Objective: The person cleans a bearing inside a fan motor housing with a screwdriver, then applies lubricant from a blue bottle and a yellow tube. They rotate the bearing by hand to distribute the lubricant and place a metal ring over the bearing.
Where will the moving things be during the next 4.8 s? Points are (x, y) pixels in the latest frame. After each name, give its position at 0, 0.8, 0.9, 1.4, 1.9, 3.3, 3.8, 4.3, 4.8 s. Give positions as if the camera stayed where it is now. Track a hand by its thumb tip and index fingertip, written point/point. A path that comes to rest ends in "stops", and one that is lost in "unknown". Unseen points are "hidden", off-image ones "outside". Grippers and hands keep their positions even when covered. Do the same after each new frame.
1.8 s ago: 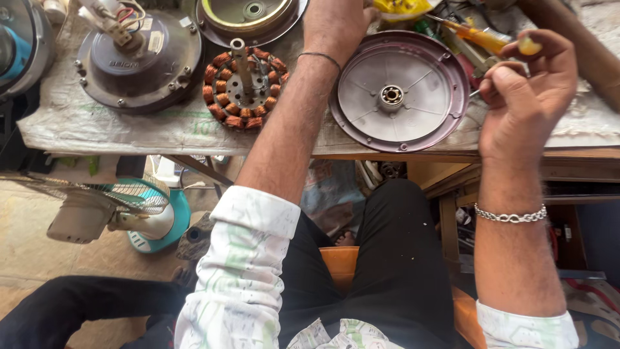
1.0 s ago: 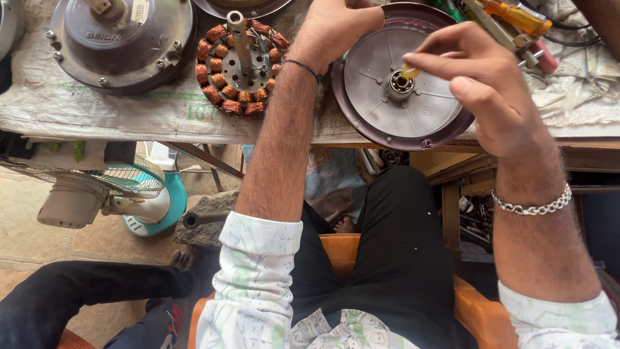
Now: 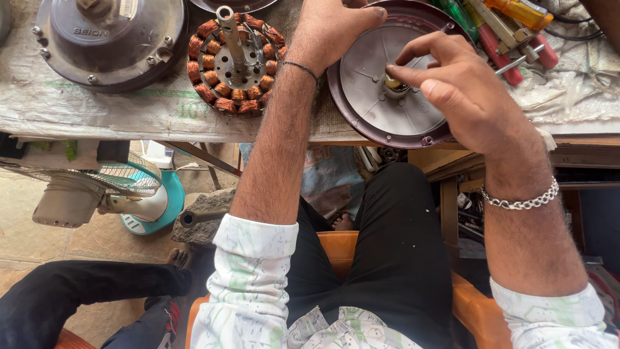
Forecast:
round maroon fan motor cover with central bearing: (400, 76) (400, 74) (400, 74) (399, 74) (400, 77) (400, 75) (401, 77) (413, 67) (407, 71)
left hand: (381, 16)/(366, 15) (381, 16)/(362, 20) (381, 17)/(362, 19) (380, 16)/(364, 16) (380, 19)/(363, 18) (378, 19)/(360, 14) (380, 19)/(364, 16) outside (369, 29)/outside
right hand: (431, 83)/(397, 72) (451, 73)/(409, 61) (448, 76)/(408, 62) (423, 101)/(398, 70) (433, 107)/(398, 84) (419, 163)/(401, 78) (432, 182)/(400, 93) (399, 159)/(409, 60) (421, 163)/(410, 71)

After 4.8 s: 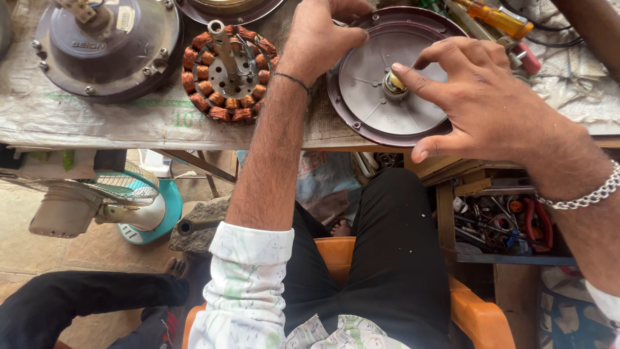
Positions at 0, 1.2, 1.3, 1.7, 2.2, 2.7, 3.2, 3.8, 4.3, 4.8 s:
round maroon fan motor cover with central bearing: (399, 79) (392, 83) (390, 82) (394, 79) (388, 70) stops
left hand: (362, 39)/(363, 10) (366, 34)/(368, 10) (366, 35)/(368, 10) (366, 22)/(364, 7) (356, 19)/(345, 2) (350, 27)/(347, 2) (353, 29)/(349, 5) (353, 29)/(347, 4) (351, 28)/(349, 3) (357, 4)/outside
right hand: (414, 168)/(401, 79) (410, 180)/(387, 87) (414, 183)/(388, 90) (435, 160)/(407, 85) (381, 152)/(385, 67) (402, 161)/(392, 64) (406, 158)/(390, 67) (408, 173)/(384, 78) (419, 172)/(384, 84) (389, 154)/(399, 54)

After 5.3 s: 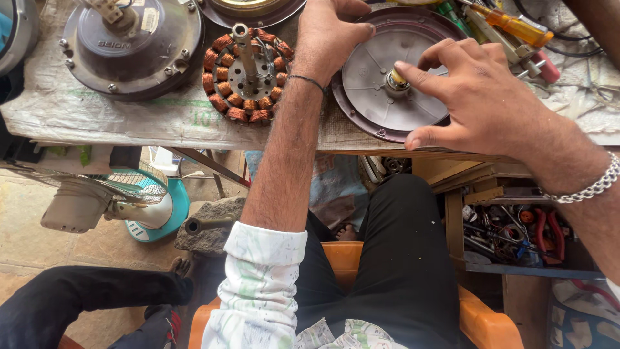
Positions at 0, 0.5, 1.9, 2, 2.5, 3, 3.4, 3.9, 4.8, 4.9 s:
left hand: (371, 32)/(363, 8) (372, 33)/(364, 8) (370, 31)/(362, 7) (371, 33)/(363, 9) (373, 30)/(365, 7) (373, 31)/(365, 8) (373, 32)/(366, 7) (373, 32)/(367, 9) (383, 14)/(369, 4) (382, 4)/(369, 5)
right hand: (408, 151)/(403, 73) (412, 166)/(413, 68) (405, 157)/(406, 71) (405, 163)/(403, 77) (434, 160)/(418, 73) (405, 174)/(406, 70) (415, 166)/(417, 63) (405, 168)/(401, 80) (435, 172)/(432, 58) (424, 165)/(434, 47)

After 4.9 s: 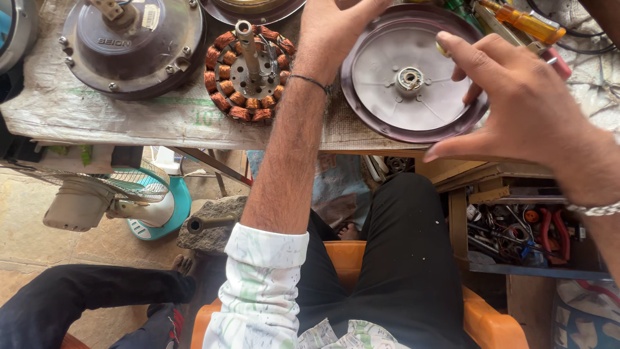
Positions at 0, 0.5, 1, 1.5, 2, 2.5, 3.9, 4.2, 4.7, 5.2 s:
left hand: outside (382, 29)/(374, 3) (381, 31)/(374, 6) (383, 31)/(376, 5) (382, 31)/(376, 6) (380, 32)/(374, 6) (378, 31)/(371, 6) (377, 29)/(372, 3) stops
right hand: (430, 164)/(442, 42) (422, 149)/(428, 58) (419, 172)/(412, 77) (431, 158)/(410, 71) (439, 174)/(412, 85) (459, 163)/(421, 79) (438, 167)/(412, 70) (441, 165)/(409, 83) (445, 171)/(429, 78) (447, 169)/(421, 86)

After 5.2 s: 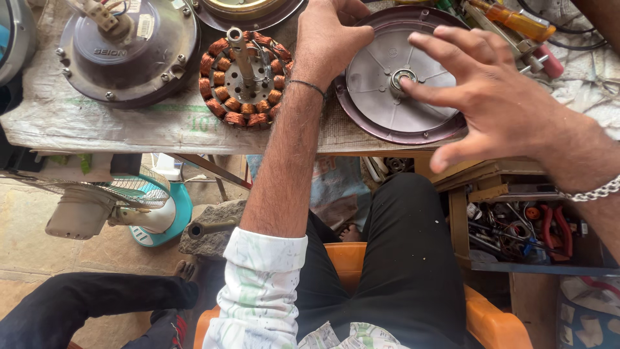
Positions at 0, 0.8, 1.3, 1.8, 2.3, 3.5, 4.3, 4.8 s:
right hand: (440, 170)/(412, 89) (422, 162)/(420, 63) (420, 158)/(421, 68) (422, 159)/(414, 87) (418, 154)/(412, 88) (441, 168)/(413, 90) (450, 152)/(412, 88) (436, 172)/(410, 92)

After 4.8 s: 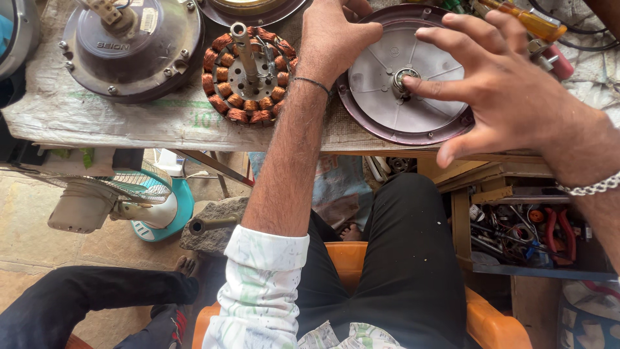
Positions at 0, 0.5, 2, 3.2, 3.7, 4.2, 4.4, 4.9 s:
left hand: (374, 32)/(363, 10) (373, 34)/(363, 11) (374, 33)/(362, 11) (373, 32)/(368, 11) (374, 32)/(356, 23) (373, 29)/(360, 14) stops
right hand: (439, 172)/(415, 90) (432, 176)/(410, 90) (424, 162)/(428, 68) (420, 137)/(413, 64) (442, 124)/(422, 78) (419, 132)/(422, 66) (414, 131)/(419, 67) (419, 134)/(416, 67)

